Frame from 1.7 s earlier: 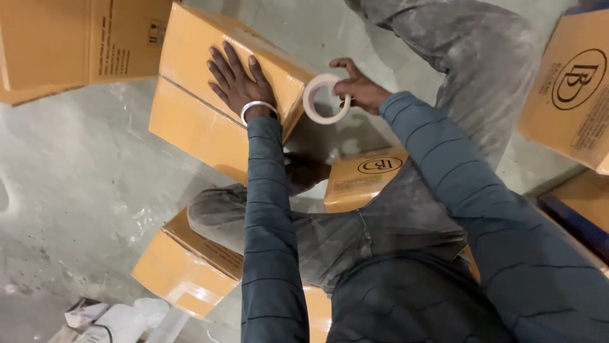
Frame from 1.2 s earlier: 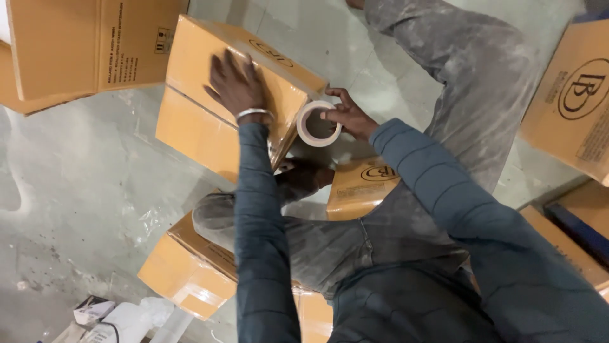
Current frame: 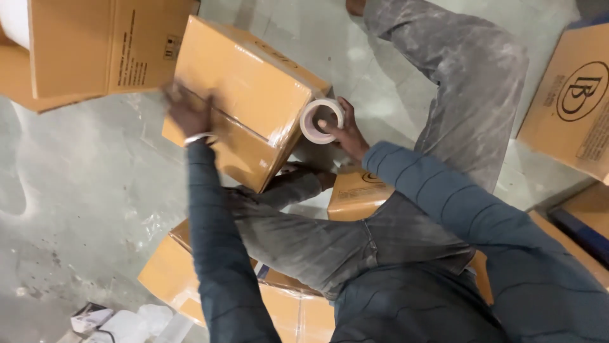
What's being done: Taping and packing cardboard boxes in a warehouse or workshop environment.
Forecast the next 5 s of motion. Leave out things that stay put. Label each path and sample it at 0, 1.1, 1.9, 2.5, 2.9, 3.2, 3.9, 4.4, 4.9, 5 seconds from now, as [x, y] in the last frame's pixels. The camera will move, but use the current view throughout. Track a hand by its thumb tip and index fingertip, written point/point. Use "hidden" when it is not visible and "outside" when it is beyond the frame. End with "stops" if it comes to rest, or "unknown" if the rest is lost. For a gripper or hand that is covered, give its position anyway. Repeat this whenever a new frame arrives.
roll of clear packing tape: [322, 121] [232, 31] [305, 114] [300, 128] [298, 131] [301, 131] [300, 127] [295, 129] [298, 133] [299, 132]
taped cardboard box with logo: [245, 103] [213, 96] [220, 99] [220, 99] [218, 100] [221, 97] [229, 91] stops
left hand: [213, 96]/[176, 82] [230, 64]/[205, 51] [226, 65]/[205, 51] [226, 64]/[205, 50] [249, 56]/[235, 51] unknown
right hand: [323, 123]/[338, 100] [237, 25]/[240, 11] [315, 113]/[314, 91] [308, 123]/[309, 101] [302, 124]/[306, 101] [303, 123]/[310, 99] [314, 99]/[304, 101] [306, 111]/[296, 106] [297, 112]/[289, 110] [297, 108]/[289, 109]

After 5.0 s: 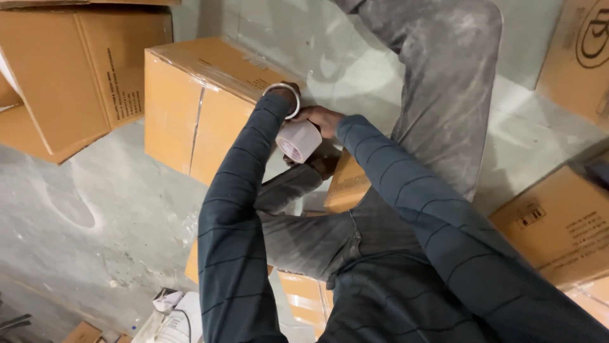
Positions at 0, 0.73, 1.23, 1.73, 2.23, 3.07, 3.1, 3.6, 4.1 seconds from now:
roll of clear packing tape: [298, 140] [295, 140] [298, 99] [316, 77] [282, 94] [158, 90] [153, 87] outside outside
taped cardboard box with logo: [219, 107] [217, 108] [193, 121] [181, 112] [170, 133] [241, 88] [243, 88] [314, 133] [342, 136]
left hand: [294, 107]/[292, 101] [293, 108]/[290, 98] [266, 122]/[271, 106] [255, 145]/[255, 134] [158, 141]/[128, 141] [178, 82]/[143, 68] [178, 70]/[140, 54] [304, 115]/[297, 72] [354, 172]/[356, 129]
right hand: [291, 117]/[284, 118] [290, 120]/[286, 121] [303, 70]/[306, 67] [334, 23]/[333, 22] [298, 45]/[302, 44] [236, 13]/[227, 1] [239, 6]/outside unknown

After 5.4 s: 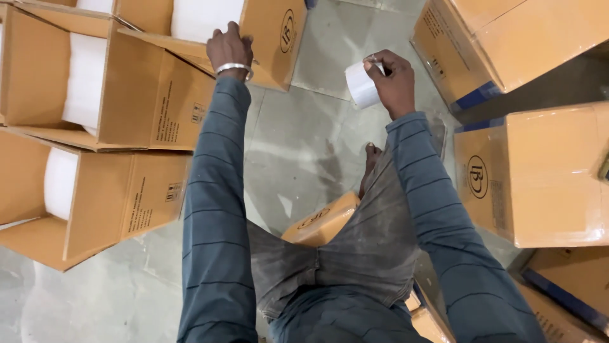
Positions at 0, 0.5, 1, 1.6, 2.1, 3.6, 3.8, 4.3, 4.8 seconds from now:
roll of clear packing tape: [364, 84] [366, 84] [374, 66] [567, 33] [535, 12] [535, 12] [535, 12] hidden hidden
cardboard box with white foam sheets: [238, 33] [224, 38] [236, 85] [260, 106] [248, 113] [253, 131] [251, 129] [262, 126] [264, 123]
left hand: [250, 36]/[237, 34] [227, 68]/[220, 65] [308, 125]/[300, 126] [297, 180]/[281, 160] [291, 171]/[272, 162] [274, 145]/[252, 91] [274, 140]/[251, 89] [257, 122]/[257, 93] [251, 134]/[231, 131]
right hand: [367, 65]/[368, 63] [369, 65]/[371, 62] [376, 48]/[378, 45] [547, 46]/[561, 22] [353, 123]/[340, 97] [290, 193]/[291, 179] [282, 192]/[289, 176] [268, 155]/[275, 129] [270, 131]/[276, 118]

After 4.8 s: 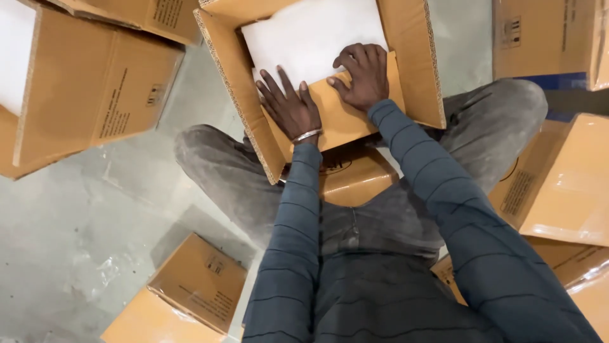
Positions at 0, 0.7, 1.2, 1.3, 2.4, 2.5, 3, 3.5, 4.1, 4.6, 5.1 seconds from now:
cardboard box with white foam sheets: [322, 69] [322, 71] [321, 74] [323, 73] [325, 60] [323, 68] [327, 60] [323, 60] [307, 45] [329, 55] [325, 61]
left hand: [301, 79]/[274, 66] [327, 85]/[288, 65] [323, 78]/[288, 58] [323, 78]/[288, 59] [330, 82]/[287, 61] [327, 82]/[285, 62] [330, 76]/[288, 55] [368, 105]/[321, 58] [369, 89]/[322, 49] [379, 97]/[334, 48] [375, 100]/[332, 52]
right hand: [326, 81]/[338, 67] [327, 76]/[338, 55] outside [287, 0]/outside [356, 14]/[363, 35] [354, 11]/[359, 35] [350, 13]/[357, 38] [338, 15]/[351, 34] [244, 29]/[250, 49] outside [394, 28]/outside

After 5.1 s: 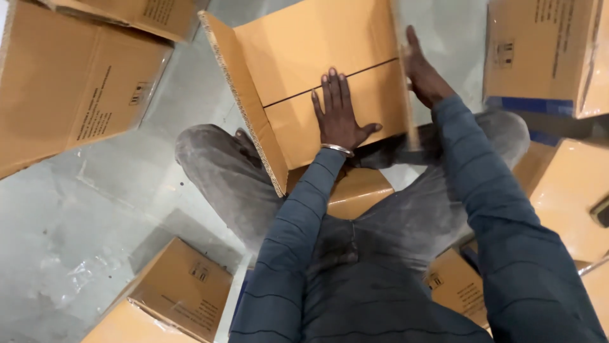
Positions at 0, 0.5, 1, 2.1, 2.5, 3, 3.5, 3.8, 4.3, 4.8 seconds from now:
cardboard box with white foam sheets: [328, 84] [326, 83] [326, 82] [317, 92] [319, 95] [309, 89] [316, 83] [318, 83] [322, 93] [314, 98]
left hand: [375, 128]/[338, 77] [303, 140]/[285, 117] [302, 72]/[260, 64] [339, 85]/[292, 57] [339, 84]/[295, 55] [334, 108]/[330, 51] [325, 95]/[285, 61] [316, 93]/[288, 59] [292, 70]/[232, 73] [277, 77]/[234, 82]
right hand: [397, 60]/[412, 32] [367, 66]/[396, 24] [362, 78]/[392, 33] unknown

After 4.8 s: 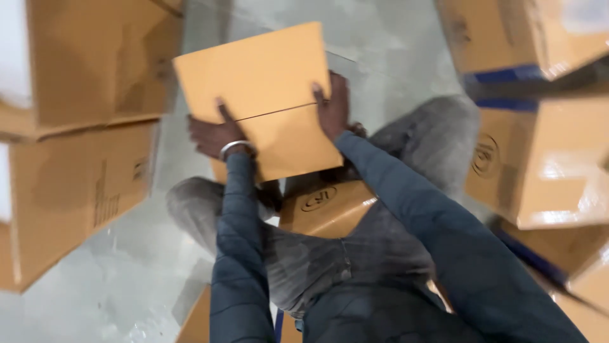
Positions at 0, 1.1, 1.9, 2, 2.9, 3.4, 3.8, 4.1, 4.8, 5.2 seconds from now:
roll of clear packing tape: [584, 14] [329, 68] [198, 144] [187, 153] [180, 151] [182, 151] [172, 158] [167, 165] [179, 156] [191, 161]
cardboard box with white foam sheets: [262, 107] [256, 101] [256, 108] [261, 111] [265, 105] [282, 88] [285, 87] [286, 89] [284, 101] [268, 129]
left hand: [225, 99]/[191, 116] [204, 92]/[180, 109] [197, 119]/[196, 121] [199, 119]/[198, 117] [202, 126]/[209, 123] [211, 126]/[216, 126] [220, 128]/[227, 128] [229, 128]/[229, 133] [203, 114]/[219, 111] [191, 118]/[203, 126]
right hand: [316, 85]/[325, 71] [342, 94]/[344, 85] [246, 134]/[231, 105] [226, 130]/[220, 107] [219, 138]/[215, 118] [212, 136]/[223, 112] [206, 135]/[216, 119] [205, 140]/[215, 126] [208, 138]/[223, 127] [210, 156]/[220, 144]

